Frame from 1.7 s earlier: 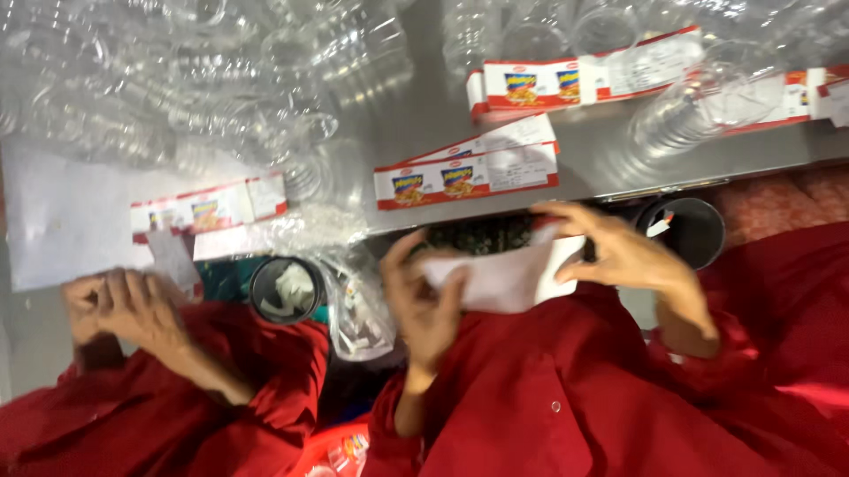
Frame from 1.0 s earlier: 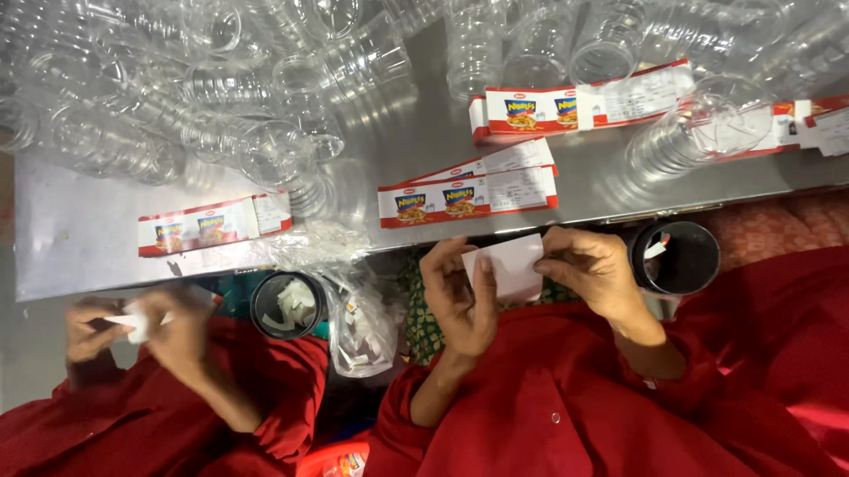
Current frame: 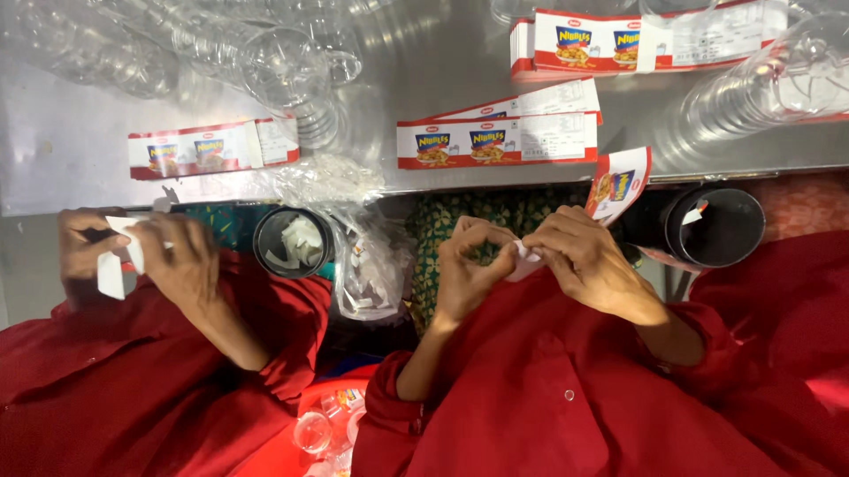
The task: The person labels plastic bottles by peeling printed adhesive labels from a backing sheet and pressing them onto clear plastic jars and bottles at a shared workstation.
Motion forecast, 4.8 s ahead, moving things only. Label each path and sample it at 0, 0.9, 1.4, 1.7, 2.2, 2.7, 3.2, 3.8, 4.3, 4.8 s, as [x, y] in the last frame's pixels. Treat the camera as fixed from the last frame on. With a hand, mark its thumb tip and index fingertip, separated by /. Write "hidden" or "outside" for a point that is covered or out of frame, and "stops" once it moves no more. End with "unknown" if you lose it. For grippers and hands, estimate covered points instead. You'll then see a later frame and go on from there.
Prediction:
red and white Nibbles label: [584, 219] [541, 181] [622, 204] [768, 190] [648, 211] [605, 256] [533, 271] [533, 263] [531, 266] [546, 158]
small clear plastic jar: hidden hidden hidden hidden outside [498, 253] [518, 258] [521, 257] [530, 264] [542, 137]
left hand: [511, 251]/[510, 245] [514, 168]/[514, 154] [564, 209]/[575, 184] outside outside [478, 223]/[467, 192] [480, 248]/[486, 200] [512, 260]/[490, 200] [505, 270]/[486, 223] [502, 200]/[511, 198]
right hand: [541, 252]/[528, 242] [641, 112]/[615, 121] [702, 175]/[696, 158] [810, 184]/[837, 175] [675, 221]/[684, 200] [612, 247]/[610, 230] [538, 268]/[529, 251] [540, 255]/[543, 234] [558, 232]/[558, 216] [561, 218]/[575, 196]

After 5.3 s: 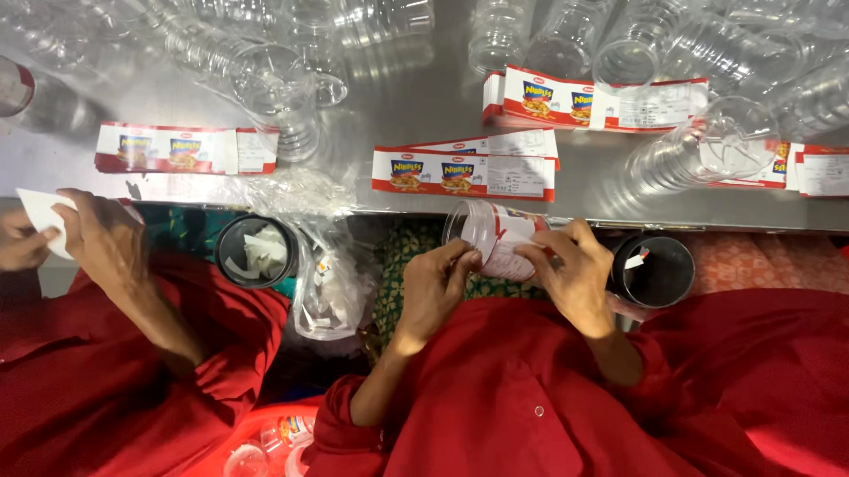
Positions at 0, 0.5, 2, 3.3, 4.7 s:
red and white Nibbles label: [512, 241] [304, 379] hidden hidden hidden
small clear plastic jar: [504, 238] [307, 388] hidden hidden hidden
red and white Nibbles label: [463, 174] [474, 162] [555, 211] [541, 267] [613, 214]
left hand: [474, 253]/[474, 260] [331, 359]/[328, 350] [481, 240]/[488, 231] [509, 283]/[508, 276] [528, 259]/[517, 220]
right hand: [518, 247]/[533, 238] [524, 213]/[538, 161] [532, 215]/[526, 200] [532, 282]/[523, 272] [558, 262]/[572, 222]

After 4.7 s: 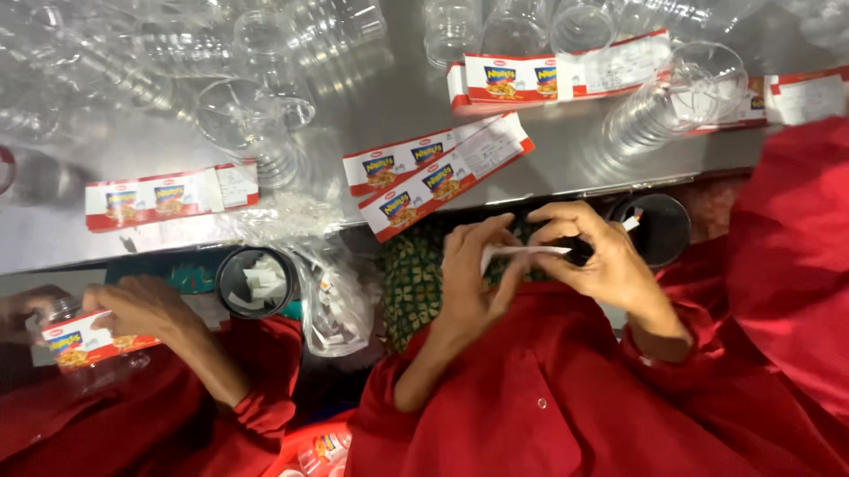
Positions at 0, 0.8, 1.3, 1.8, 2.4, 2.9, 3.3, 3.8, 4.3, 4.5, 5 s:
red and white Nibbles label: [525, 252] [495, 263] [512, 273] [547, 229] [582, 188] [612, 228] [510, 295] [500, 289] [514, 266] [501, 212] [489, 212]
small clear plastic jar: [452, 32] [452, 32] [452, 32] [452, 32] outside [464, 247] [474, 263] [481, 260] [515, 256] [506, 199] [465, 204]
left hand: [513, 262]/[493, 227] [487, 270]/[483, 257] [338, 295]/[349, 294] [535, 236]/[520, 233] [455, 24]/[448, 36] [434, 218]/[434, 215] [434, 274]/[440, 232] [481, 299]/[455, 232] [472, 280]/[464, 253] [452, 242]/[463, 243] [458, 238]/[460, 242]
right hand: [544, 259]/[549, 218] [505, 263]/[494, 256] [531, 256]/[526, 260] [590, 161]/[545, 172] [621, 206]/[628, 192] [633, 226]/[637, 215] [522, 286]/[515, 274] [509, 282]/[500, 271] [530, 231]/[518, 215] [540, 225]/[527, 204] [508, 232]/[516, 226]

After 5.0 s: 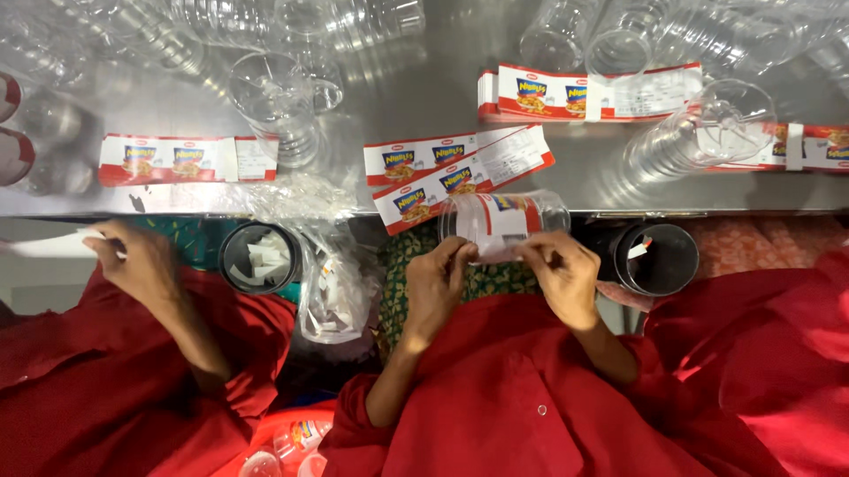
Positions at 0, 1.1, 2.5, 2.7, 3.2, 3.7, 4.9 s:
red and white Nibbles label: [463, 179] [455, 242] [501, 271] [501, 276] [499, 283] [496, 275] [504, 268]
left hand: [471, 246]/[472, 251] [433, 232]/[417, 212] [484, 274]/[479, 267] [485, 269]/[482, 264] [485, 267]/[479, 268] [476, 262]/[468, 257] [489, 269]/[485, 260]
right hand: [520, 247]/[529, 242] [489, 242]/[490, 238] [498, 269]/[491, 263] [501, 268]/[495, 263] [500, 268]/[497, 263] [510, 268]/[506, 262] [502, 268]/[496, 262]

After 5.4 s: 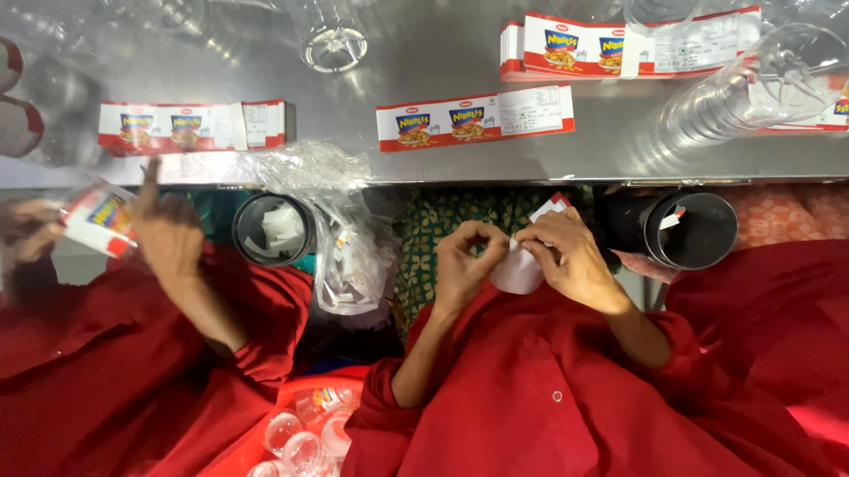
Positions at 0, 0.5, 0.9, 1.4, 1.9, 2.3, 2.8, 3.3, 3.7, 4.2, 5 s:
red and white Nibbles label: [521, 258] [517, 270] [510, 280] [518, 225] [627, 231] [515, 236] [559, 215] [534, 234] [536, 249] [527, 258] [511, 241]
left hand: [498, 241]/[498, 241] [485, 258]/[482, 254] [335, 266]/[328, 258] [467, 181]/[473, 190] [609, 235]/[611, 214] [426, 262]/[413, 255] [550, 236]/[552, 220] [527, 231]/[519, 214] [512, 239]/[511, 232] [504, 243]/[501, 238] [423, 245]/[429, 243]
right hand: [525, 244]/[522, 240] [516, 256]/[513, 251] [525, 260]/[526, 252] [587, 249]/[589, 225] [642, 220]/[661, 201] [586, 233]/[593, 211] [582, 221]/[617, 162] [546, 228]/[546, 213] [533, 236]/[523, 230] [523, 239]/[516, 235] [529, 237]/[522, 227]

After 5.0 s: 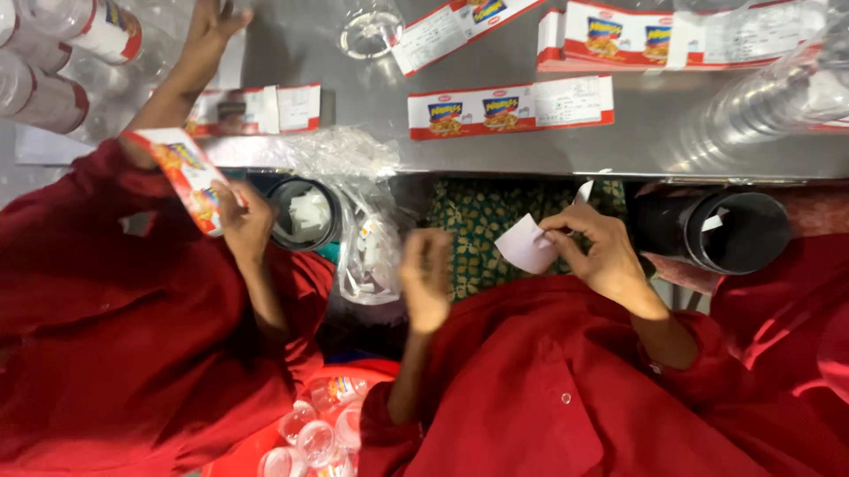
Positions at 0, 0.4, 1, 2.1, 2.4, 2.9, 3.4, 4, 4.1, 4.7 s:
red and white Nibbles label: [533, 241] [519, 258] [595, 223] [623, 138] [659, 130] [608, 89] [513, 94] outside [836, 55] [610, 279]
large clear plastic jar: [369, 24] [369, 24] [369, 24] outside [401, 83] [632, 174] [610, 222] hidden hidden hidden
small clear plastic jar: hidden hidden hidden hidden hidden hidden hidden [489, 269] [493, 267] [513, 271]
left hand: [444, 241]/[450, 240] [483, 245]/[482, 240] [412, 250]/[409, 245] outside [456, 115]/[402, 32] [526, 236]/[551, 106] [510, 278]/[523, 150] [473, 256]/[471, 196] [480, 243]/[471, 199] [465, 233]/[490, 203]
right hand: [552, 238]/[545, 227] [525, 249]/[518, 241] [639, 212]/[627, 204] [648, 178]/[656, 171] [673, 121]/[678, 98] [655, 147]/[654, 143] [593, 170]/[564, 166] outside outside [628, 274]/[620, 256]

